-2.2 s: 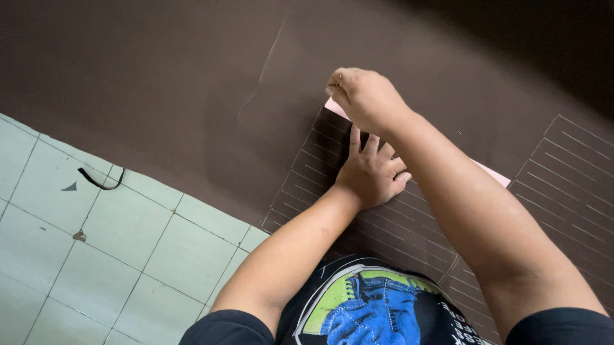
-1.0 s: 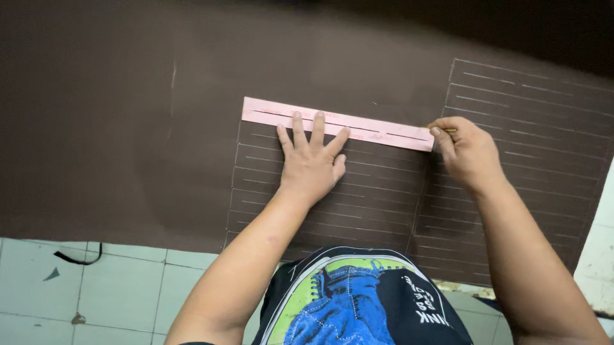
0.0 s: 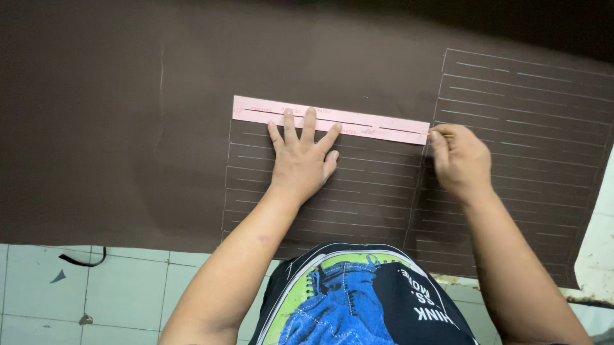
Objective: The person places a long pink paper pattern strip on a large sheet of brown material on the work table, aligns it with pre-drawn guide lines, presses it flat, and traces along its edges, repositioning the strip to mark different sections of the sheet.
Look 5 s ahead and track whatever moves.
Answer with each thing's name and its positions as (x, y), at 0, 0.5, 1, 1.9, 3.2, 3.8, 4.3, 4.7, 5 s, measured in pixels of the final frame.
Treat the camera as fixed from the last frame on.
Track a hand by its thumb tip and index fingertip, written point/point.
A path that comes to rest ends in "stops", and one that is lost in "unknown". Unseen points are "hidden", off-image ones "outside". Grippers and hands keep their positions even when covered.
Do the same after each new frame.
long pink paper pattern strip: (331, 121) (330, 118) (335, 111) (337, 100) (337, 77) (336, 78) (334, 80) (330, 77) (328, 75)
thin gold marking pen: (441, 135) (397, 122) (308, 98) (351, 89) (470, 81) (472, 82) (470, 85) (466, 82) (463, 81)
left hand: (336, 157)/(338, 124) (336, 156)/(339, 124) (334, 156)/(329, 119) (337, 146)/(327, 109) (237, 48)/(232, 40) (237, 48)/(230, 38) (235, 49)/(230, 39) (228, 43)/(224, 35) (223, 44)/(218, 36)
right hand: (430, 133)/(432, 129) (386, 122)/(389, 119) (305, 96)/(309, 93) (359, 94)/(351, 90) (437, 87)/(444, 83) (438, 87)/(443, 83) (435, 87)/(439, 84) stops

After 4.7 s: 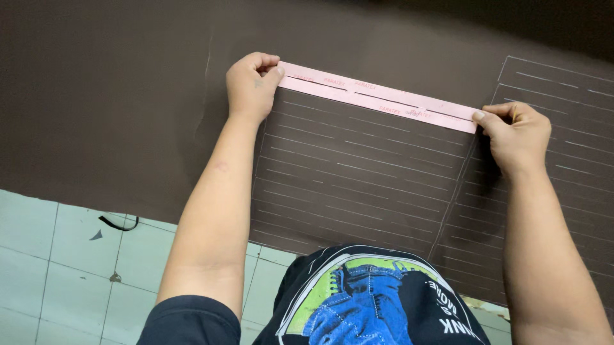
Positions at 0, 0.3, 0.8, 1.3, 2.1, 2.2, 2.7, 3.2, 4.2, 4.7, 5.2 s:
long pink paper pattern strip: (375, 97) (373, 96) (374, 99) (378, 92) (387, 93) (388, 94) (384, 94) (382, 91) (379, 83) (383, 79) (389, 74)
thin gold marking pen: (513, 113) (510, 112) (509, 117) (362, 65) (280, 43) (284, 43) (451, 91) (521, 105) (461, 86) (380, 75) (306, 43)
left hand: (285, 61)/(282, 53) (281, 62)/(277, 55) (356, 123)/(358, 97) (365, 123)/(367, 96) (374, 127)/(372, 102) (375, 126)/(375, 100) (374, 123)/(377, 95) (368, 120)/(372, 92) (367, 117)/(369, 86) (365, 117)/(363, 84) (364, 111)/(357, 69)
right hand: (478, 113)/(484, 110) (477, 111)/(482, 108) (475, 114)/(483, 112) (364, 50)/(362, 52) (269, 41)/(275, 37) (273, 39)/(280, 33) (449, 94)/(450, 90) (515, 106)/(519, 102) (452, 85)/(454, 85) (379, 78)/(382, 71) (310, 45)/(306, 40)

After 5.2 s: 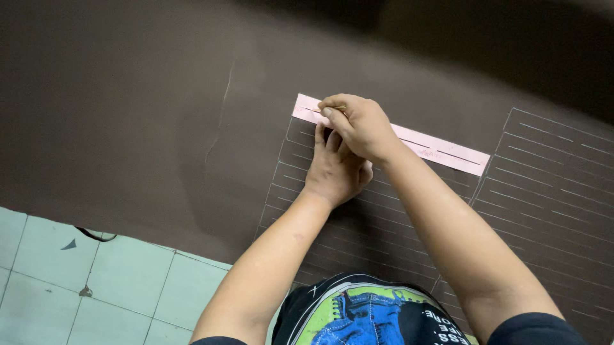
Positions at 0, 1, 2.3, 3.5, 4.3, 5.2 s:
long pink paper pattern strip: (389, 134) (386, 135) (396, 118) (394, 131) (389, 126) (407, 122)
thin gold marking pen: (323, 107) (495, 164) (532, 152) (518, 158) (511, 153) (302, 74)
left hand: (365, 162)/(362, 127) (307, 125)/(287, 95) (303, 84)/(301, 66) (303, 97)/(300, 82) (390, 165)/(394, 136) (404, 161)/(400, 134)
right hand: (327, 110)/(323, 103) (468, 176)/(485, 154) (501, 151)/(504, 143) (485, 161)/(495, 153) (491, 158)/(498, 150) (295, 70)/(302, 65)

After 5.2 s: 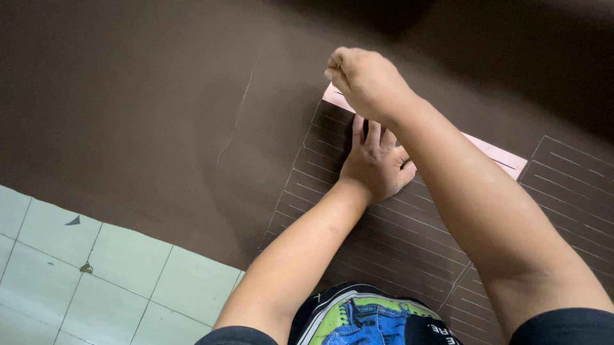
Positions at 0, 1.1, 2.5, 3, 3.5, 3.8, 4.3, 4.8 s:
long pink paper pattern strip: (423, 128) (417, 126) (421, 120) (423, 120) (422, 121) (420, 124) (424, 117) (431, 103)
thin gold marking pen: (331, 74) (547, 165) (437, 117) (354, 82) (421, 114) (527, 158) (553, 163) (567, 154)
left hand: (416, 165)/(415, 139) (412, 163)/(420, 132) (412, 162)/(419, 128) (409, 163)/(407, 122) (413, 162)/(419, 131) (405, 155)/(412, 126) (329, 82)/(325, 74) (342, 56)/(336, 48)
right hand: (325, 70)/(331, 66) (552, 164)/(550, 165) (436, 118)/(439, 113) (358, 82)/(357, 76) (427, 114)/(424, 110) (512, 153)/(519, 137) (518, 159)/(529, 153) (531, 141)/(537, 137)

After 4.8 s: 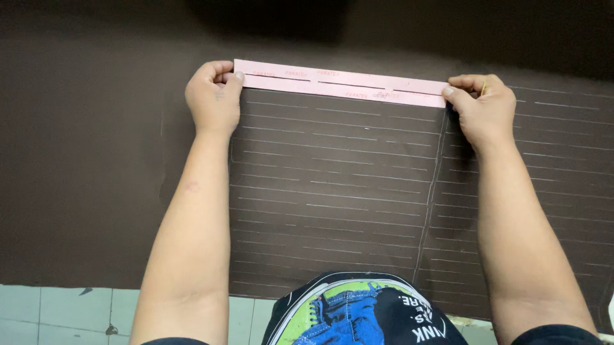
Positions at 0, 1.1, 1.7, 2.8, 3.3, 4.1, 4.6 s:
thin gold marking pen: (484, 90) (483, 91) (483, 85) (226, 56) (249, 52) (478, 78) (482, 95)
left hand: (240, 69)/(233, 62) (239, 70)/(236, 67) (335, 115)/(329, 87) (344, 117)/(331, 99) (347, 116)/(337, 88) (344, 119)/(338, 87) (346, 121)/(341, 91)
right hand: (448, 89)/(454, 83) (451, 88)/(454, 82) (450, 87)/(455, 80) (211, 55)/(223, 56) (243, 45)/(248, 39) (476, 76)/(478, 76) (481, 92)/(477, 90)

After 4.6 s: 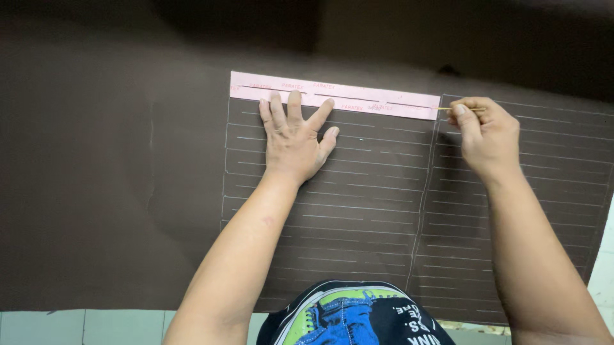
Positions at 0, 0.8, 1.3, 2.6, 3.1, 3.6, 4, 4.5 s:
thin gold marking pen: (460, 109) (402, 95) (299, 77) (419, 199) (404, 329) hidden hidden hidden
left hand: (336, 132)/(330, 103) (338, 133)/(332, 101) (337, 136)/(331, 108) (333, 137)/(329, 107) (324, 233)/(326, 201) (271, 336)/(270, 321) outside outside
right hand: (460, 106)/(456, 105) (399, 91)/(401, 92) (298, 74)/(300, 73) (424, 201)/(414, 187) (393, 326)/(390, 316) outside outside outside

